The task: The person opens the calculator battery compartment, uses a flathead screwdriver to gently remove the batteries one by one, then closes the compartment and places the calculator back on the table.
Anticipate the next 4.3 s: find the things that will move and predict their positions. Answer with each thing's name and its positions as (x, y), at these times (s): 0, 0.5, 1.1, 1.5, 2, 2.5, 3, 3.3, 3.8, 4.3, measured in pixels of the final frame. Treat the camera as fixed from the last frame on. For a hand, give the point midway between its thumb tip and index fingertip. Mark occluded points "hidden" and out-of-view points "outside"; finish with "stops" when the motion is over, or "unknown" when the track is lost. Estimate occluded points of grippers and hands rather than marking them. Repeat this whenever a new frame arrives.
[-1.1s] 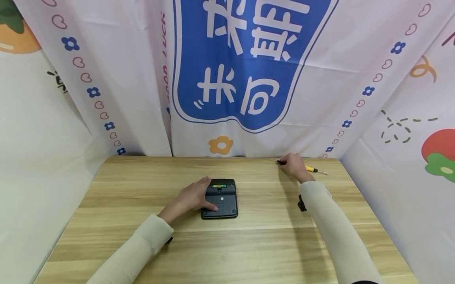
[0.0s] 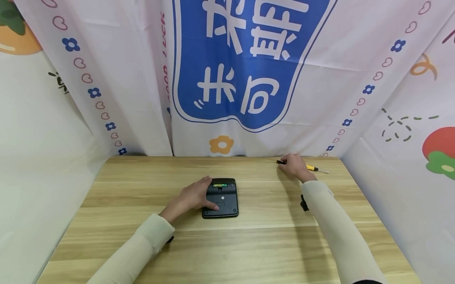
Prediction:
yellow-handled screwdriver: (313, 169) (313, 169) (313, 169) (310, 168) (310, 168) (310, 168) (311, 166) (310, 164) (313, 160) (313, 158)
right hand: (273, 162) (279, 158) (287, 161) (289, 165) (291, 164) (292, 164) (294, 162) (297, 159) (303, 151) (307, 145)

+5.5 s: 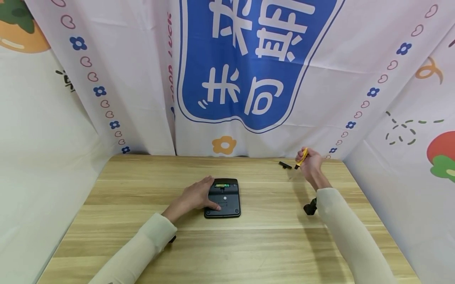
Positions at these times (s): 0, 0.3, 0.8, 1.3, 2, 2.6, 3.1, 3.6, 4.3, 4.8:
yellow-handled screwdriver: (299, 162) (292, 162) (282, 163) (273, 166) (259, 168) (249, 170) (244, 169) (239, 170) (236, 172) (235, 172)
right hand: (299, 148) (291, 148) (282, 150) (273, 152) (261, 153) (252, 154) (247, 154) (242, 156) (236, 158) (230, 159)

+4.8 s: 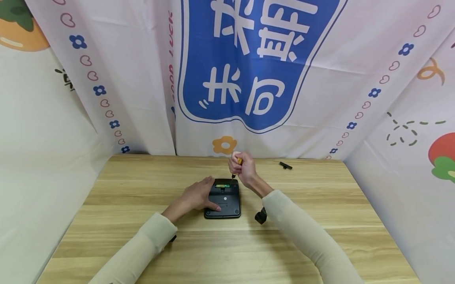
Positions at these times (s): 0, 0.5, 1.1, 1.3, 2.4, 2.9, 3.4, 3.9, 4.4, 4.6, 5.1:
yellow-handled screwdriver: (235, 173) (235, 173) (237, 173) (239, 172) (236, 174) (240, 172) (244, 173) (246, 173) (248, 173) (249, 172) (255, 171)
right hand: (231, 160) (233, 161) (237, 161) (241, 160) (234, 163) (242, 161) (250, 162) (252, 163) (254, 163) (256, 162) (262, 160)

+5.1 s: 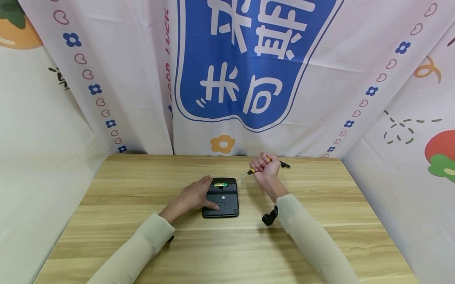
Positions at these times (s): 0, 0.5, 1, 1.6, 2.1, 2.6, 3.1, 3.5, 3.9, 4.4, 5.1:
yellow-handled screwdriver: (253, 170) (261, 168) (267, 167) (274, 167) (284, 165) (293, 163) (301, 161) (306, 163) (310, 165) (312, 167) (314, 171)
right hand: (260, 159) (267, 157) (271, 155) (272, 154) (273, 156) (281, 157) (286, 157) (289, 158) (292, 160) (295, 165) (294, 169)

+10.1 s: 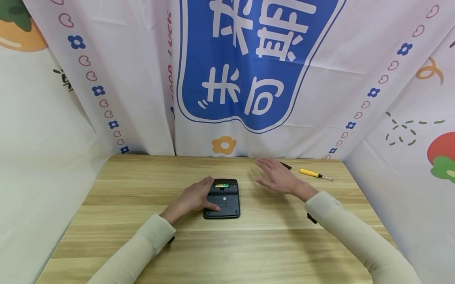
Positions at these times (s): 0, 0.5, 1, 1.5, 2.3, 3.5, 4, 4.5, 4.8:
right hand: (250, 170) (242, 174) (235, 175) (228, 178) (220, 184) (213, 185) (213, 186) (214, 188) (215, 190)

